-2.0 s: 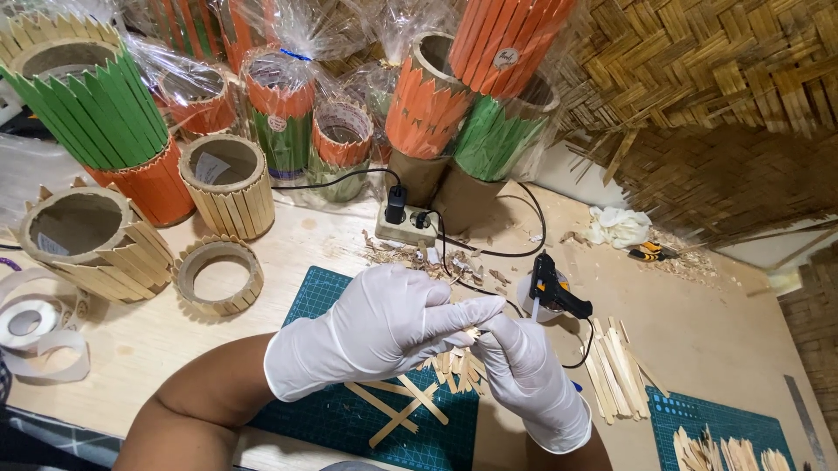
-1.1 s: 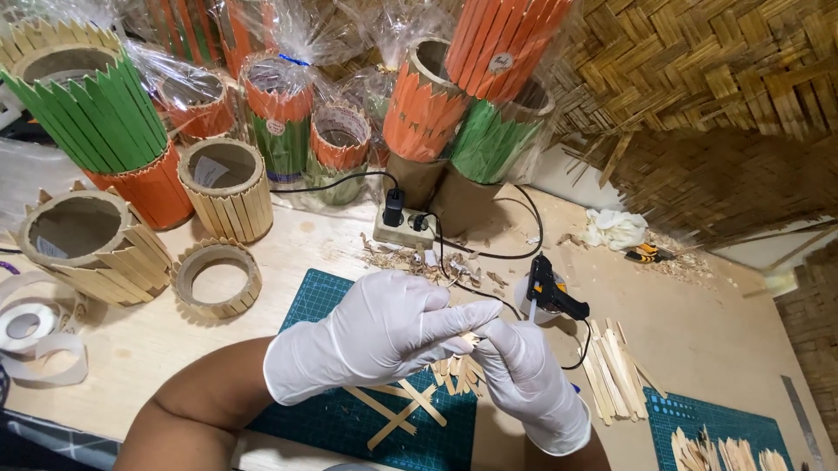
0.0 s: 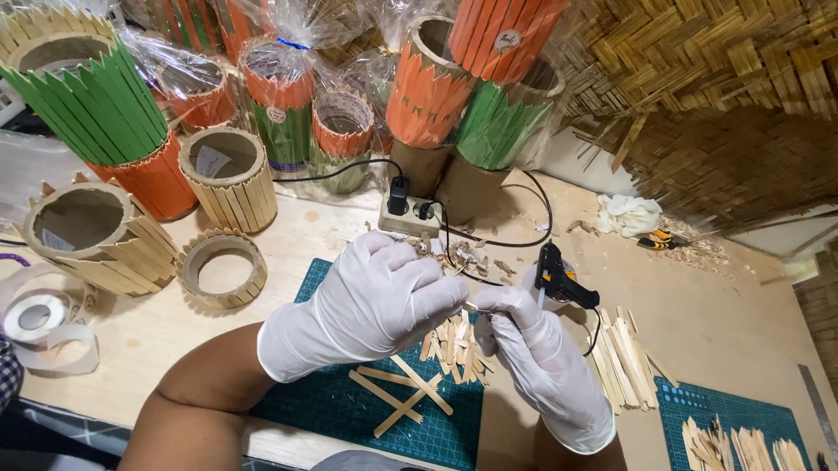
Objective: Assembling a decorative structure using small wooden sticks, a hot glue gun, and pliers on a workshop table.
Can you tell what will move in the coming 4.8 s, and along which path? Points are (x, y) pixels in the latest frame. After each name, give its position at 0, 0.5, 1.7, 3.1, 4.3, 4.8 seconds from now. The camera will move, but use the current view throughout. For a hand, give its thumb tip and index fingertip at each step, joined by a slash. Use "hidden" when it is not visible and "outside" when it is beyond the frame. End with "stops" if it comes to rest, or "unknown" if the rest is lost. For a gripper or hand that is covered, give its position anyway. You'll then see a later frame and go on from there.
slim utility knife: (479, 311) (478, 313) (490, 297) (544, 318) (593, 319) (511, 287)
wooden craft stick: (466, 305) (466, 309) (476, 288) (482, 292) (471, 251) (475, 269)
left hand: (457, 291)/(453, 287) (459, 298)/(450, 291) (471, 289)/(476, 317) (494, 320)/(508, 315) (462, 262)/(485, 285) (464, 275)/(474, 310)
right hand: (496, 324)/(470, 306) (493, 328)/(469, 311) (493, 297)/(495, 284) (587, 310)/(628, 254) (586, 306)/(581, 300) (511, 287)/(513, 260)

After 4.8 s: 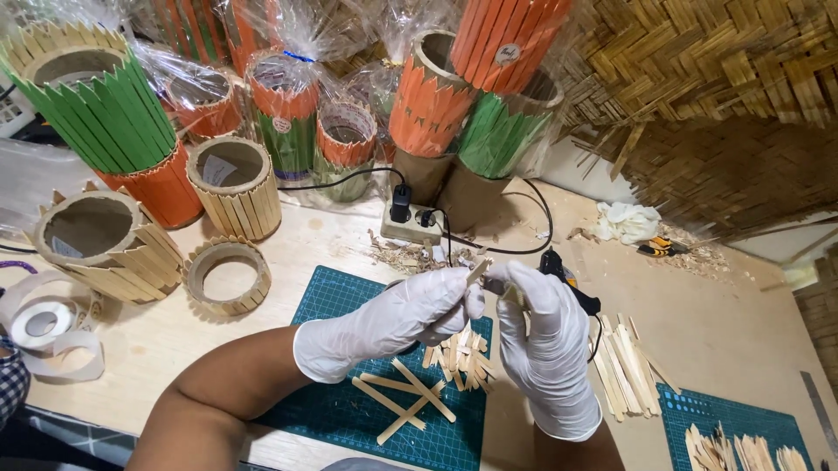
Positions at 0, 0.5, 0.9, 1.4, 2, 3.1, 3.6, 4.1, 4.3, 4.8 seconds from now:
slim utility knife: (511, 290) (501, 288) (517, 284) (613, 283) (563, 422) (612, 449) (647, 464) (600, 436) (547, 440) (538, 418)
wooden craft stick: (475, 273) (475, 279) (476, 277) hidden hidden (639, 414) (681, 430) (544, 410) (500, 403) hidden
left hand: (464, 279)/(475, 314) (470, 279)/(462, 316) (466, 279)/(467, 312) (387, 428)/(449, 445) outside outside outside outside outside/(383, 452) (317, 405)/(338, 389)
right hand: (511, 291)/(512, 264) (509, 288)/(495, 270) (528, 280)/(510, 263) (610, 286)/(606, 242) (568, 430)/(541, 401) (605, 419)/(610, 418) (641, 426)/(642, 428) (573, 422)/(575, 405) (527, 445)/(514, 410) (524, 411)/(510, 395)

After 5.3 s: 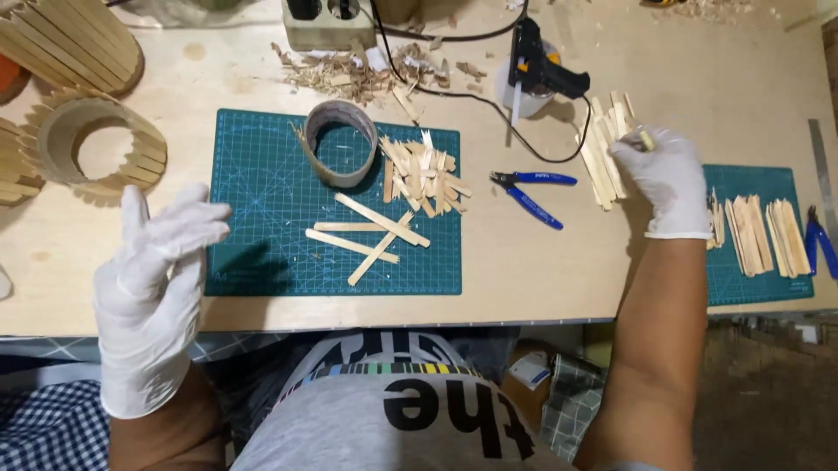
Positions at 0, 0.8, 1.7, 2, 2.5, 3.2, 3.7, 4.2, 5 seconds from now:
slim utility knife: (646, 140) (658, 85) (530, 93) (495, 81) (459, 131) (446, 127) (420, 122) (430, 116) (423, 98)
wooden craft stick: hidden hidden (446, 60) (439, 67) (412, 104) (393, 102) (384, 104) (384, 95) (376, 66)
left hand: (207, 242)/(221, 237) (245, 269)/(280, 255) (416, 86)/(447, 70) (430, 90)/(430, 51) (407, 120)/(422, 33) (390, 116)/(391, 31) (385, 110)/(391, 14) (388, 110)/(379, 14) (378, 84)/(383, 13)
right hand: (616, 147)/(628, 151) (630, 104)/(630, 100) (509, 119)/outside (503, 104)/(454, 23) (469, 149)/(422, 83) (462, 144)/(408, 70) (443, 133)/(392, 80) (434, 137)/(393, 55) (423, 131)/(385, 41)

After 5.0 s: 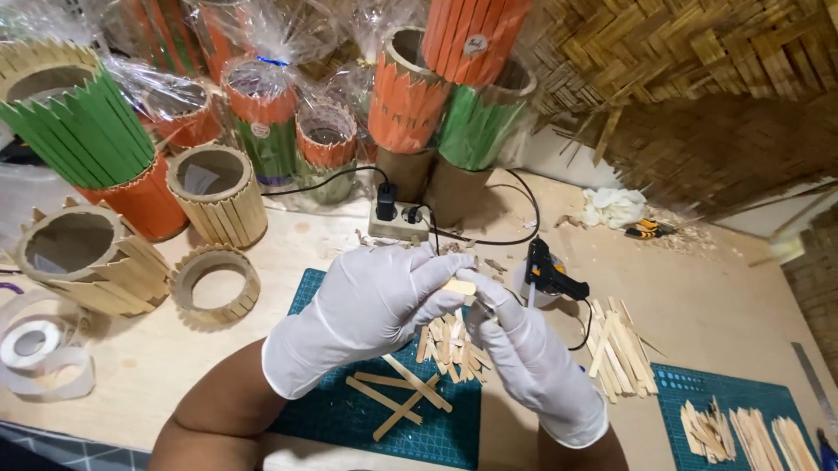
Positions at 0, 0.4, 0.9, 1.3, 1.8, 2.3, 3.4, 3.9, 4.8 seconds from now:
slim utility knife: (484, 309) (486, 314) (485, 312) (482, 312) (482, 313) (482, 313) (476, 318) (472, 326) (470, 332)
wooden craft stick: (457, 285) (462, 293) (459, 290) (459, 297) (460, 298) (462, 299) (455, 308) (456, 314) (460, 320)
left hand: (458, 296)/(465, 258) (462, 303)/(452, 269) (462, 305)/(451, 269) (462, 308)/(438, 282) (450, 300)/(437, 283) (435, 293)/(435, 284) (441, 304)/(474, 295) (444, 314)/(450, 319) (448, 321)/(436, 331)
right hand: (482, 328)/(466, 274) (477, 319)/(467, 271) (476, 315)/(465, 268) (475, 320)/(468, 270) (472, 318)/(462, 276) (476, 319)/(462, 280) (477, 321)/(459, 288) (474, 327)/(457, 301) (472, 330)/(454, 308)

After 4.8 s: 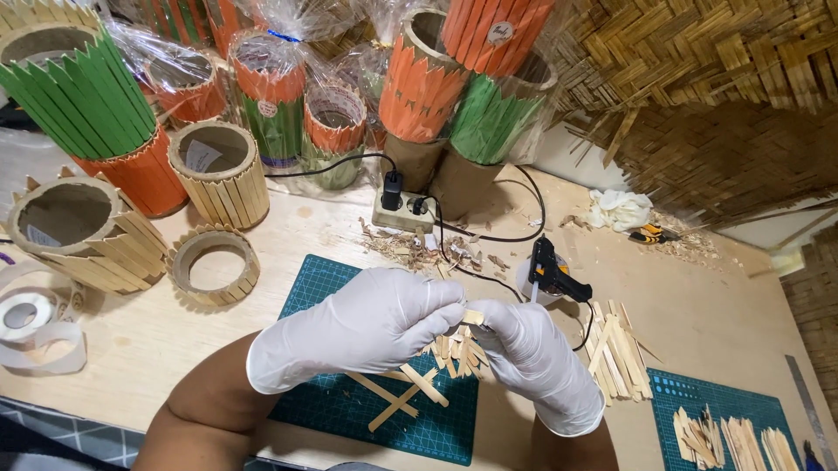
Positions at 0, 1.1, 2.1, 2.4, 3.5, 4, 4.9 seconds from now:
slim utility knife: (477, 328) (496, 327) (480, 326) (473, 316) (473, 331) stops
left hand: (458, 317)/(445, 327) (448, 305)/(457, 310) (458, 314)/(429, 327) (455, 317)/(428, 331) (453, 318)/(423, 333) (454, 314)/(419, 327) (457, 318)/(427, 335)
right hand: (478, 326)/(463, 304) (492, 326)/(480, 324) (477, 334)/(459, 315) (476, 338)/(458, 318) (474, 337)/(459, 316) (468, 334)/(450, 318) (468, 337)/(450, 321)

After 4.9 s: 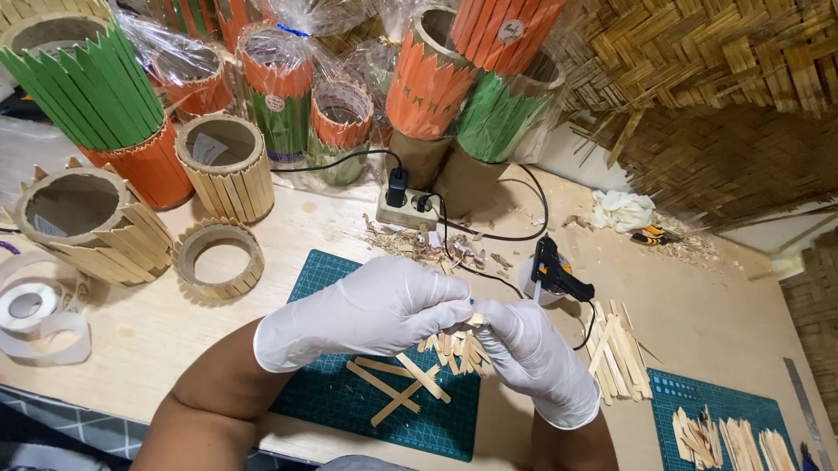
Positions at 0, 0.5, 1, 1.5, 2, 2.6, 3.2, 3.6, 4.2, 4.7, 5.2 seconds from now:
slim utility knife: (479, 324) (485, 320) (490, 315) (494, 318) (493, 314) (493, 310) (494, 312) (493, 312) (487, 315) stops
wooden craft stick: (474, 318) (471, 319) (474, 300) (475, 309) (475, 295) (479, 303) (480, 304) (481, 305) (478, 307) stops
left hand: (468, 312)/(437, 328) (460, 310)/(435, 323) (463, 301)/(446, 295) (462, 306)/(449, 299) (463, 289)/(438, 304) (461, 296)/(491, 286) (464, 298)/(492, 292) (462, 299)/(492, 289) (459, 299)/(494, 286) (457, 302)/(492, 287) (461, 304)/(497, 299)
right hand: (476, 331)/(458, 315) (505, 334)/(475, 317) (491, 326)/(475, 299) (492, 331)/(472, 312) (501, 310)/(488, 285) (483, 304)/(474, 291) (478, 310)/(471, 298) (482, 306)/(473, 294) (479, 304)/(470, 301) (483, 300)/(470, 306) (477, 310)/(467, 314)

